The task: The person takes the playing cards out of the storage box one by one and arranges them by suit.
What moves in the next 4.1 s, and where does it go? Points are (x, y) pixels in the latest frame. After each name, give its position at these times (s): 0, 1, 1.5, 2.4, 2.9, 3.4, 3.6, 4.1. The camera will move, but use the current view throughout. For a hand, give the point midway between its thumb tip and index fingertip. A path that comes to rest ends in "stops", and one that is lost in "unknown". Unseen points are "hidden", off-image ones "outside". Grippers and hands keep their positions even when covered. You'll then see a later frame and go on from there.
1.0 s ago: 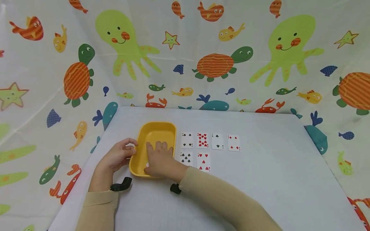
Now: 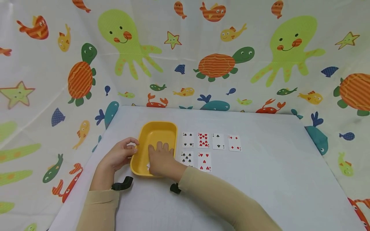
ace of clubs card: hidden (150, 162) (151, 161) (168, 155) (184, 154) (199, 156) (204, 156) (213, 159)
right hand: (145, 158) (140, 157) (139, 160) (156, 155) (173, 154) (190, 155) (195, 156) (205, 158)

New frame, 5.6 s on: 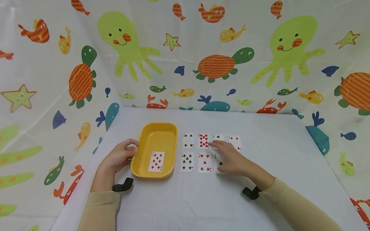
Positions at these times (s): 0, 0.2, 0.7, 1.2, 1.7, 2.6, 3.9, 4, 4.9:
right hand: (210, 156) (206, 153) (187, 149) (164, 151) (151, 154) (145, 158) (148, 164) (147, 165) (144, 160)

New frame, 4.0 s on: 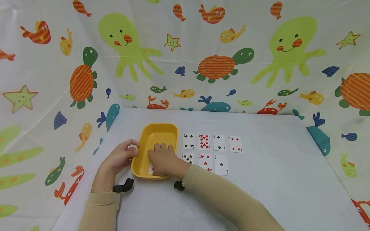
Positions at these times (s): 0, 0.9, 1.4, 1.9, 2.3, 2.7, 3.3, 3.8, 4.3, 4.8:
nine of diamonds card: (152, 166) (151, 164) (150, 161) (155, 157) (163, 154) (171, 153) (188, 157) (207, 162) (223, 163) (235, 165)
right hand: (148, 165) (144, 161) (141, 159) (145, 156) (154, 155) (162, 153) (180, 156) (199, 161) (216, 162) (228, 164)

